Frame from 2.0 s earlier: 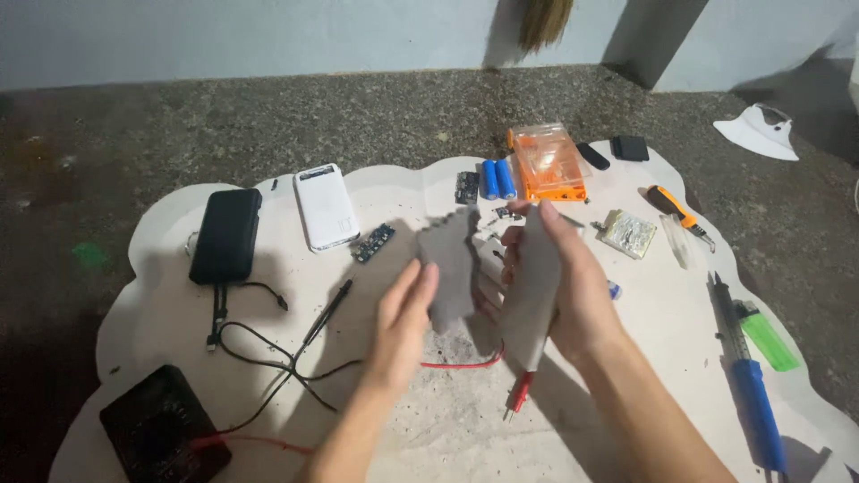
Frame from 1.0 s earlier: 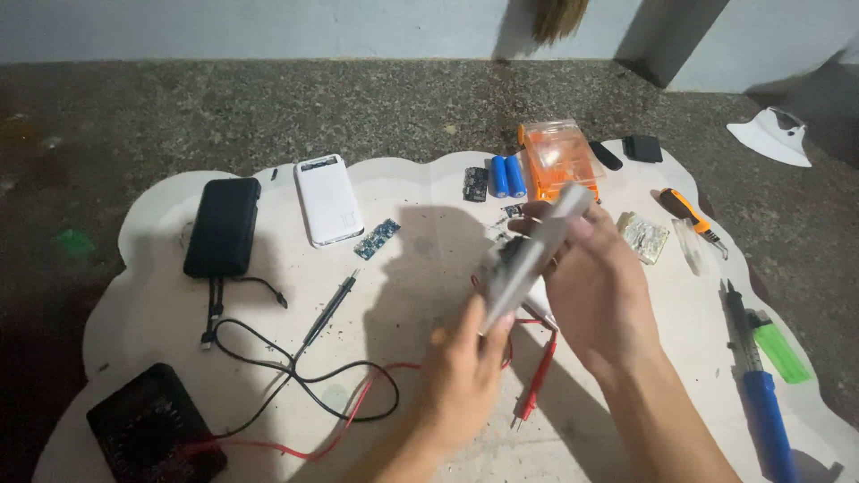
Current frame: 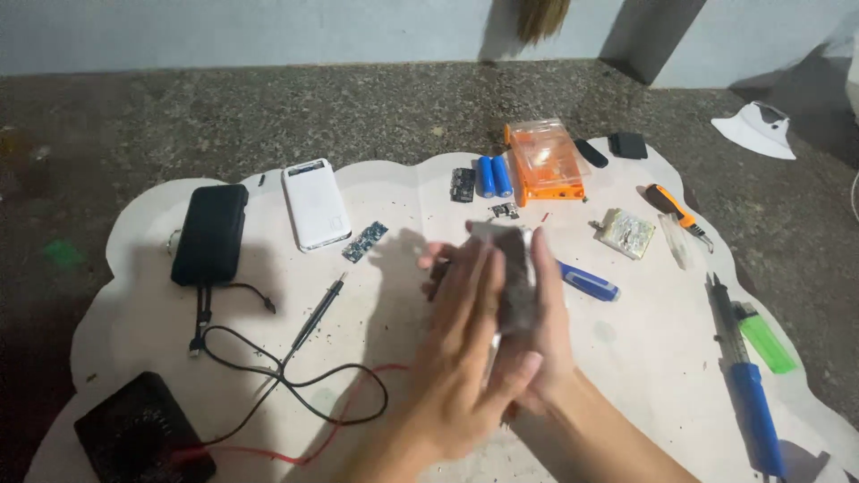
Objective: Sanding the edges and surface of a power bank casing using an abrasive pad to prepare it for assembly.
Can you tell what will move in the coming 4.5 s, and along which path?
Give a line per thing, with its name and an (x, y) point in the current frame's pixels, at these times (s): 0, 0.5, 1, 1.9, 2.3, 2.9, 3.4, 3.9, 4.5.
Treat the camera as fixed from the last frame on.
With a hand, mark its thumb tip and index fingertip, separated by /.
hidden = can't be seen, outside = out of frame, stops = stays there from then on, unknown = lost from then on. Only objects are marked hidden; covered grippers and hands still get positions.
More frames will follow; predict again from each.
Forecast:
white power bank casing: (503, 288) (532, 257) (515, 288) (485, 256) (482, 253) (481, 255) (492, 293) (470, 281) (460, 300)
gray abrasive pad: (507, 282) (537, 297) (507, 278) (433, 312) (442, 319) (422, 298) (484, 272) (464, 262) (442, 283)
left hand: (531, 358)/(493, 257) (584, 389)/(557, 287) (546, 367)/(504, 259) (435, 268)/(446, 292) (435, 276)/(443, 286) (418, 266)/(429, 303) (523, 339)/(499, 252) (428, 275)/(406, 244) (460, 280)/(460, 256)
right hand: (540, 236)/(461, 237) (590, 198)/(509, 196) (561, 211)/(469, 240) (492, 234)/(478, 232) (474, 264)/(482, 248) (481, 250)/(472, 239) (517, 218)/(443, 247) (476, 245)/(454, 239) (481, 251)/(454, 232)

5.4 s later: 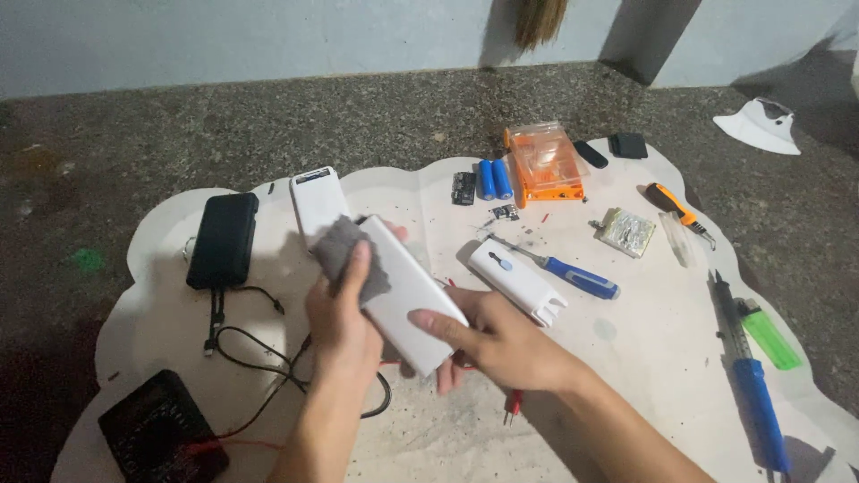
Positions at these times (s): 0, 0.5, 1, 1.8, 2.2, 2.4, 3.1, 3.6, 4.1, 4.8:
white power bank casing: (403, 295) (408, 262) (487, 332) (462, 269) (463, 269) (479, 251) (406, 269) (396, 285) (405, 275) (416, 273)
gray abrasive pad: (349, 258) (393, 271) (464, 307) (394, 272) (388, 266) (408, 275) (387, 263) (375, 263) (393, 273) (381, 265)
left hand: (367, 239)/(372, 231) (422, 253)/(419, 255) (475, 297)/(483, 323) (409, 257)/(416, 269) (403, 248)/(405, 249) (437, 255)/(436, 252) (404, 248)/(412, 261) (401, 239)/(408, 259) (425, 257)/(414, 261) (388, 250)/(400, 276)
right hand: (409, 320)/(411, 343) (421, 278)/(419, 301) (473, 255)/(458, 244) (501, 225)/(499, 210) (501, 229)/(500, 215) (523, 216)/(522, 207) (436, 272)/(438, 261) (411, 309)/(426, 297) (424, 290)/(437, 286) (434, 287)/(446, 287)

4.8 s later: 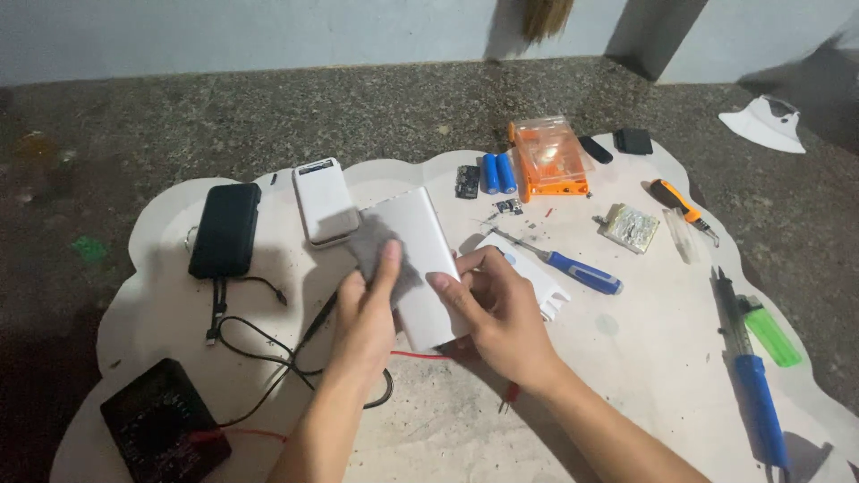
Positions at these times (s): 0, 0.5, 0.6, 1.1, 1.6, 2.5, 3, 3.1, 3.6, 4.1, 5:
white power bank casing: (419, 268) (432, 277) (444, 298) (485, 313) (494, 294) (501, 285) (485, 301) (484, 300) (479, 303) (497, 293) (503, 289)
gray abrasive pad: (384, 260) (410, 282) (424, 293) (461, 308) (471, 316) (473, 322) (452, 301) (452, 306) (450, 295) (461, 308) (456, 309)
left hand: (392, 245)/(402, 271) (436, 269)/(431, 260) (447, 281)/(448, 277) (494, 304)/(488, 313) (493, 312)/(497, 298) (499, 342)/(490, 309) (482, 288)/(463, 336) (495, 296)/(476, 336) (470, 282)/(465, 325) (500, 298)/(490, 322) (476, 299)/(468, 330)
right hand: (437, 283)/(449, 283) (473, 254)/(475, 290) (493, 239)/(498, 251) (499, 233)/(486, 251) (520, 223)/(518, 261) (524, 219)/(508, 234) (495, 218)/(493, 284) (499, 217)/(497, 284) (498, 226)/(494, 278) (522, 216)/(505, 245) (529, 214)/(514, 217)

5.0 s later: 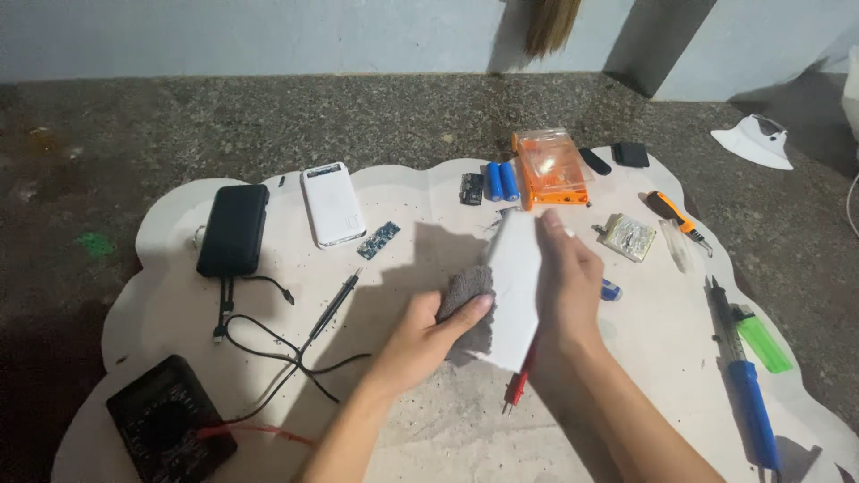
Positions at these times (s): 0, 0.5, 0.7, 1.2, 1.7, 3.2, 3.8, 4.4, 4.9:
white power bank casing: (513, 290) (475, 323) (481, 315) (505, 295) (490, 307) (482, 329) stops
gray abrasive pad: (467, 309) (441, 280) (440, 283) (483, 323) (441, 292) (468, 319) (467, 321) (462, 312) (461, 322)
left hand: (487, 299)/(478, 330) (448, 261)/(461, 316) (473, 265)/(474, 307) (511, 337)/(501, 311) (450, 275)/(465, 327) (506, 323)/(486, 317) (496, 334)/(491, 293) (490, 305)/(481, 298) (449, 291)/(474, 304)
right hand: (540, 218)/(523, 222) (500, 245)/(493, 281) (514, 240)/(490, 256) (535, 226)/(539, 268) (522, 224)/(530, 279) (487, 246)/(486, 281) (492, 248)/(508, 291) (490, 243)/(513, 284) (490, 247)/(503, 287)

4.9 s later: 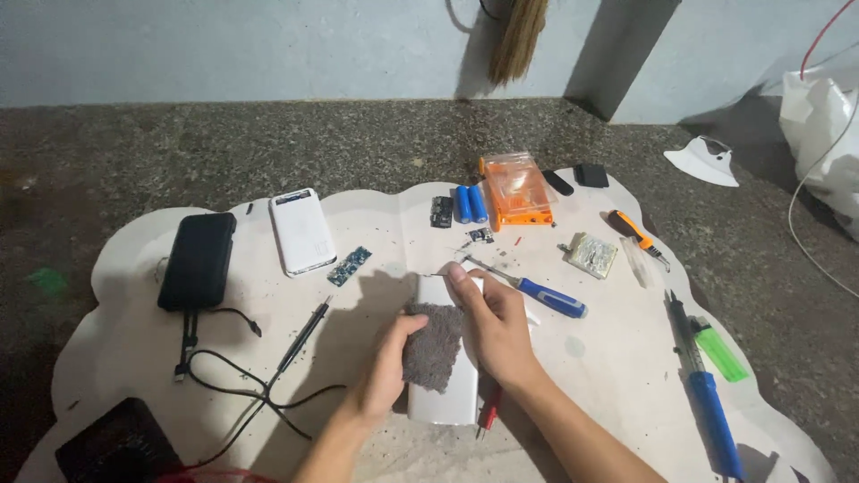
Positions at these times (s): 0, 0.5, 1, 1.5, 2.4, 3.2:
gray abrasive pad: (432, 346) (435, 344) (439, 343) (439, 341) (437, 340) (427, 328)
left hand: (419, 316)/(445, 327) (427, 317)/(444, 313) (438, 313)/(453, 297) (440, 312)/(452, 299) (435, 310)/(451, 302) (421, 298)/(432, 324)

